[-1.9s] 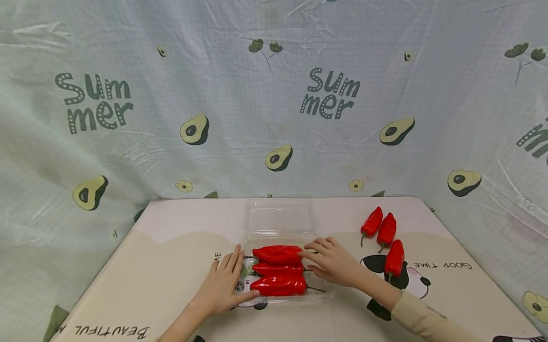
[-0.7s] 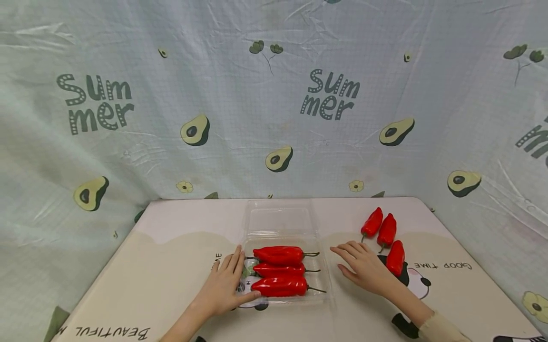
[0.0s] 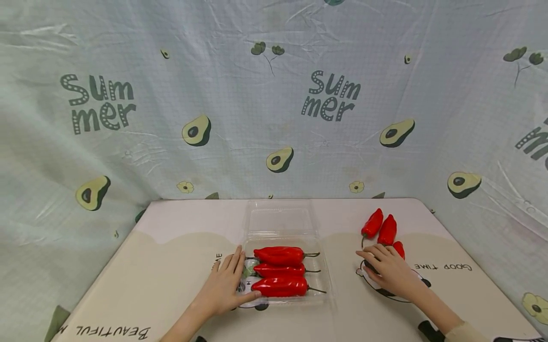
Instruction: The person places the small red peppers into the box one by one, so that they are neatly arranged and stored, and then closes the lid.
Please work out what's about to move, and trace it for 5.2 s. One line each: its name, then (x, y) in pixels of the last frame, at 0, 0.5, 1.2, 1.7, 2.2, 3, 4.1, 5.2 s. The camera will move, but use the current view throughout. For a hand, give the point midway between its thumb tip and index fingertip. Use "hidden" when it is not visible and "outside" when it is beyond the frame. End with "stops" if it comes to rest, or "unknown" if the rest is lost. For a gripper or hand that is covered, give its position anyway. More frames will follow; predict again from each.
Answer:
small red pepper: (398, 252) (398, 252) (398, 252) (398, 252) (394, 260) (400, 260) (395, 259) (382, 256)
right hand: (356, 260) (372, 260) (379, 258) (385, 255) (385, 257) (396, 261) (393, 261) (381, 257)

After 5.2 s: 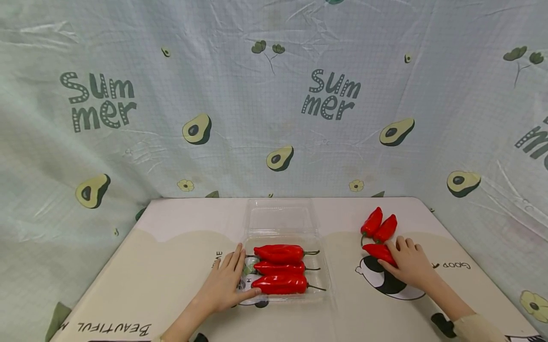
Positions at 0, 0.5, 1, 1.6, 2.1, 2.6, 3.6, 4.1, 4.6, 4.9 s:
small red pepper: (382, 254) (371, 251) (359, 250) (341, 252) (323, 257) (305, 262) (280, 265) (274, 265) stops
right hand: (381, 256) (368, 253) (356, 251) (335, 252) (319, 257) (304, 264) (279, 265) (271, 265) stops

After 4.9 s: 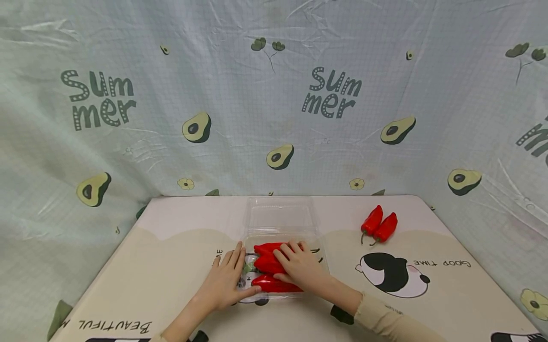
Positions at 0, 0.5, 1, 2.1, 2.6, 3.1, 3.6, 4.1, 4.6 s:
right hand: (271, 265) (272, 265) (271, 267) (276, 266) (290, 259) (311, 248) (338, 234) (357, 226) (370, 219)

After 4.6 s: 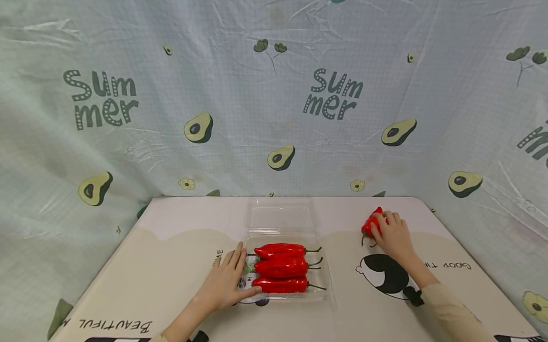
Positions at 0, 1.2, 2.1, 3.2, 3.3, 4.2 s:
right hand: (371, 221) (385, 218) (383, 219) (385, 228) (385, 227) (391, 231)

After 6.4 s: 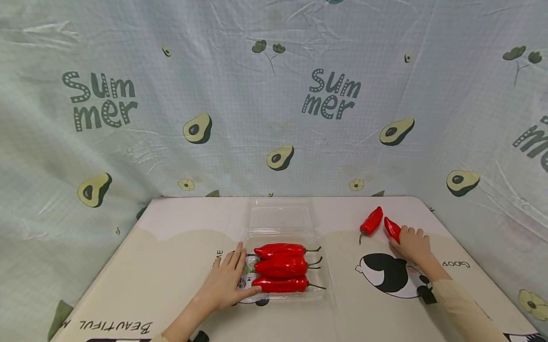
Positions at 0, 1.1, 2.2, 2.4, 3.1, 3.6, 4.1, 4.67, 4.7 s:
small red pepper: (396, 233) (385, 234) (364, 234) (361, 234) (349, 236) (338, 240) (326, 246) (313, 252) (312, 252)
right hand: (395, 238) (384, 238) (364, 238) (361, 238) (348, 239) (337, 243) (325, 249) (311, 254) (310, 254)

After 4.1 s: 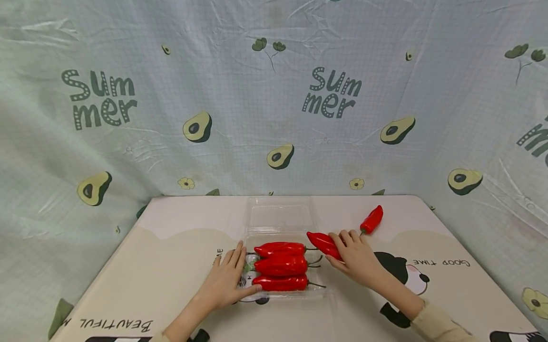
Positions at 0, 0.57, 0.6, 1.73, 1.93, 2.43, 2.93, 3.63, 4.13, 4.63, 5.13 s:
small red pepper: (326, 245) (313, 251) (312, 251) (290, 265) (286, 268) (279, 274) (275, 275) (275, 282) stops
right hand: (325, 247) (311, 253) (311, 253) (287, 267) (283, 269) (277, 275) (273, 276) (274, 278) (274, 276) (276, 276) (287, 271)

